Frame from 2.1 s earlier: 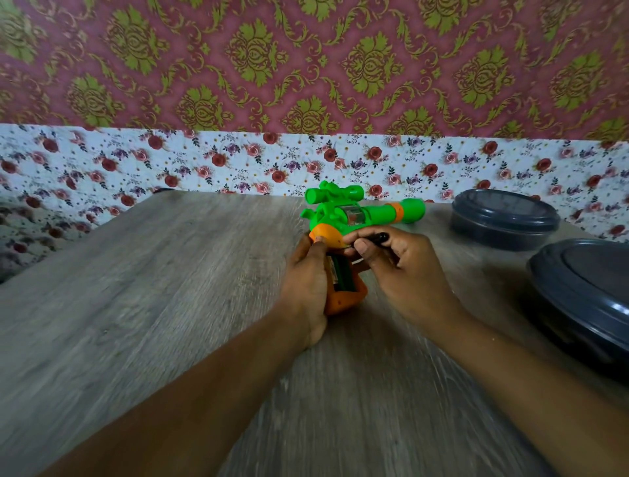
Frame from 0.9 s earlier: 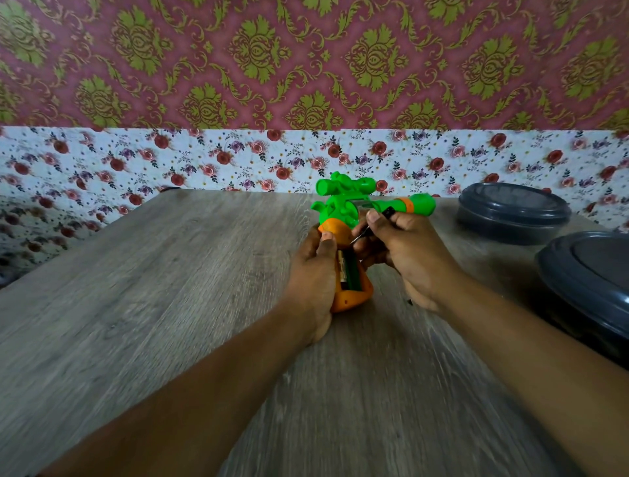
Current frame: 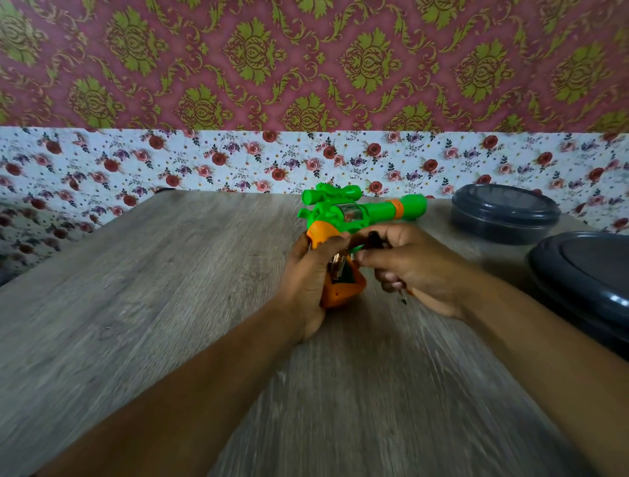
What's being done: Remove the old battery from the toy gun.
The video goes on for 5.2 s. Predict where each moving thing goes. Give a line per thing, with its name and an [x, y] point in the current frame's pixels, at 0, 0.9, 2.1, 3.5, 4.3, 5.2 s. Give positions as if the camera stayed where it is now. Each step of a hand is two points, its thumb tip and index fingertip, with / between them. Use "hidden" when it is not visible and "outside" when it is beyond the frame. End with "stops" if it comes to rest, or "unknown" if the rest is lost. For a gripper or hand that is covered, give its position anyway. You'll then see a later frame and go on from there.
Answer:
green and orange toy gun: [340, 226] [344, 225] [352, 222] stops
small black screwdriver: [374, 242] [464, 253] [388, 235] [377, 230] [387, 248] [388, 227]
AA battery: [339, 266] [462, 291] hidden hidden hidden hidden
left hand: [350, 236]/[347, 230] [313, 218]/[336, 228] [333, 230]/[338, 206] [344, 234]/[335, 213] [349, 233]/[350, 220] [314, 214]/[356, 228]
right hand: [354, 256]/[342, 250] [447, 275]/[463, 268] [383, 202]/[369, 218] [375, 209]/[365, 230] [358, 258]/[358, 261] [375, 196]/[358, 217]

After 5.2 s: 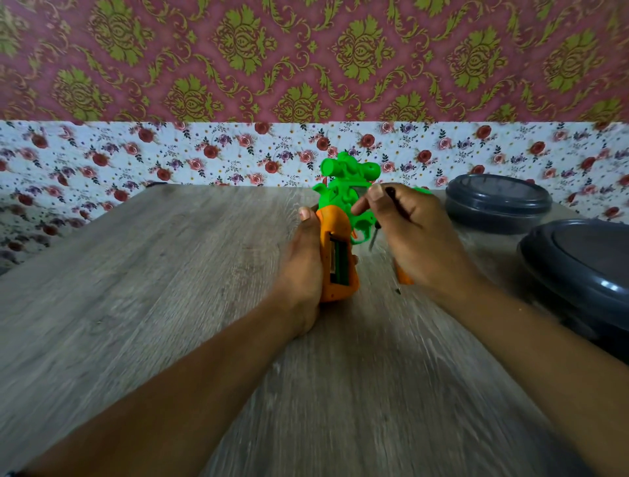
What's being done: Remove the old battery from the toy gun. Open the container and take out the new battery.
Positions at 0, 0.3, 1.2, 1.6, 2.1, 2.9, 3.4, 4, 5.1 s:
green and orange toy gun: [344, 212] [345, 210] [339, 211] [340, 212] [343, 214] [343, 217] [333, 228] [332, 230] [335, 211]
small black screwdriver: [381, 216] [360, 224] [365, 222] [372, 220] [373, 247] [456, 256] [431, 256] [403, 306] [427, 322]
AA battery: [332, 259] [332, 259] [332, 259] [332, 259] [339, 263] [464, 284] [462, 281] stops
small grey round lid: [498, 192] [498, 192] [498, 192] [498, 192] [498, 192] [498, 192] [498, 192] [498, 192] [504, 179]
left hand: [307, 205]/[349, 219] [311, 206]/[347, 216] [323, 222]/[340, 212] [338, 228]/[326, 207] [350, 233]/[346, 214] [337, 234]/[331, 224] [326, 239]/[304, 265] [314, 235]/[302, 250] [476, 213]/[482, 214]
right hand: [367, 185]/[350, 207] [355, 212]/[342, 221] [365, 209]/[349, 223] [371, 203]/[356, 219] [344, 257]/[334, 253] [455, 265]/[461, 260] [418, 259]/[400, 254] [394, 308]/[379, 292] [514, 205]/[499, 183]

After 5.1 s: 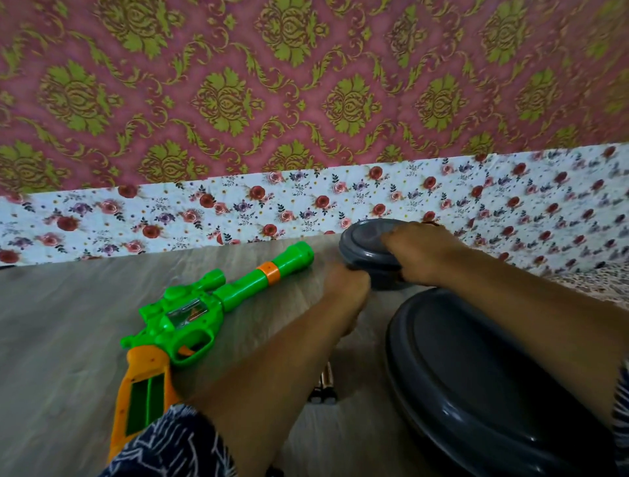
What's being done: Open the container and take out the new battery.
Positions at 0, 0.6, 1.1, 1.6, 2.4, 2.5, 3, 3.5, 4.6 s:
small translucent round container: [381, 273] [235, 283] outside outside outside outside outside outside outside
small grey round lid: [381, 240] [247, 230] outside outside outside outside outside [18, 331] [18, 331]
left hand: [364, 274]/[371, 274] [266, 303]/[211, 238] outside outside outside outside outside outside [320, 393]/[314, 299]
right hand: [398, 264]/[383, 238] [248, 296]/[245, 252] outside outside outside outside outside [33, 327]/[31, 313] [319, 392]/[314, 357]

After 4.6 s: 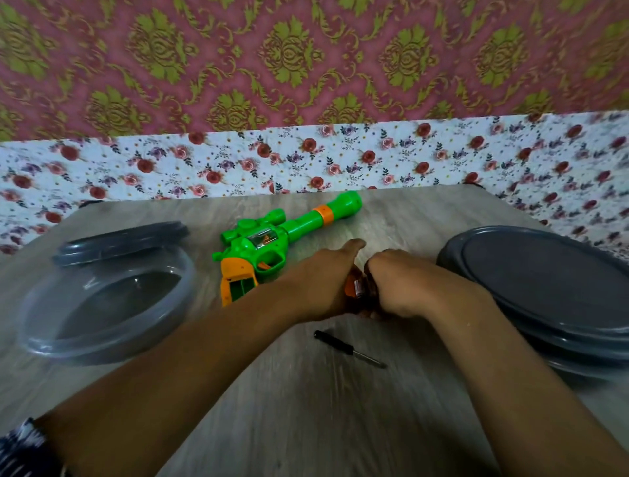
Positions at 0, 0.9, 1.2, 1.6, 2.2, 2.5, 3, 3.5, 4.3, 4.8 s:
AA battery: [359, 287] [170, 306] [91, 314] [79, 322] [59, 334] [59, 334] hidden hidden hidden hidden
AA battery: hidden [160, 277] [124, 298] [128, 311] [123, 314] [123, 314] hidden hidden hidden hidden
small grey round lid: [122, 242] [122, 242] [122, 242] [122, 242] [121, 239] [106, 243] [99, 274] [138, 272] [139, 282] [145, 288]
left hand: [370, 307]/[365, 233] [136, 295]/[145, 274] [98, 320]/[103, 310] [122, 313]/[119, 311] [57, 236]/[72, 253] [40, 255]/[53, 255] [23, 317]/outside [81, 249]/[80, 273] [85, 259]/[71, 277] [96, 254]/[95, 250]
right hand: [370, 305]/[365, 280] [142, 290]/[153, 258] [118, 306]/[140, 290] [125, 295]/[135, 283] [140, 225]/[163, 223] [147, 234]/[150, 230] [160, 273]/[158, 276] [125, 231]/[159, 242] [113, 252]/[119, 244] [112, 253]/[124, 245]

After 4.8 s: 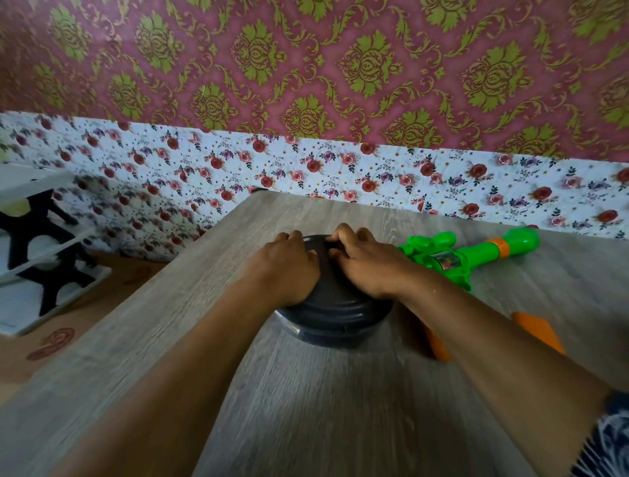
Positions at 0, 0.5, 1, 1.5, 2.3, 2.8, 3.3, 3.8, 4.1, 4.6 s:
small translucent round container: [334, 327] [334, 331] [528, 288] outside outside stops
small grey round lid: [332, 281] [328, 276] [520, 232] outside outside stops
left hand: [313, 244]/[301, 238] [275, 249]/[296, 261] [458, 193]/[454, 207] outside outside outside outside outside outside outside
right hand: [328, 246]/[329, 240] [350, 241]/[351, 228] [582, 206]/[572, 234] outside outside outside outside outside outside outside

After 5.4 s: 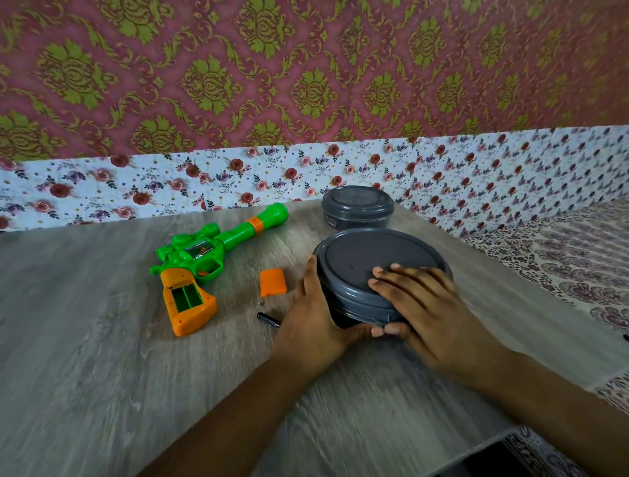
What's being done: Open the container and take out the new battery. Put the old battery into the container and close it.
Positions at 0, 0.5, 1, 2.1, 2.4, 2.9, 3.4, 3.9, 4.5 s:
large translucent round container: [378, 315] [382, 321] [373, 317] [387, 288] [386, 295] stops
large grey round lid: [382, 266] [380, 265] [383, 264] [405, 230] [415, 226] stops
AA battery: hidden hidden hidden [334, 273] [334, 273] [335, 280] [367, 263] [409, 241] [385, 236]
AA battery: hidden hidden hidden [336, 262] [336, 262] [365, 267] [395, 272] [430, 260] [406, 256]
AA battery: hidden hidden hidden hidden [353, 323] [353, 323] hidden hidden [347, 243]
left hand: [390, 328]/[327, 245] [376, 331]/[304, 241] [393, 332]/[312, 241] [387, 336]/[317, 244] [358, 328]/[315, 234] [356, 338]/[324, 248] [348, 259]/[354, 257] [355, 297]/[355, 302] [341, 256]/[339, 249]
right hand: [380, 314]/[370, 280] [401, 272]/[384, 262] [364, 307]/[377, 276] [392, 246]/[397, 225] [348, 273]/[341, 267] [340, 281]/[335, 273] [378, 260]/[357, 259] [407, 250]/[392, 239] [384, 245]/[370, 230]

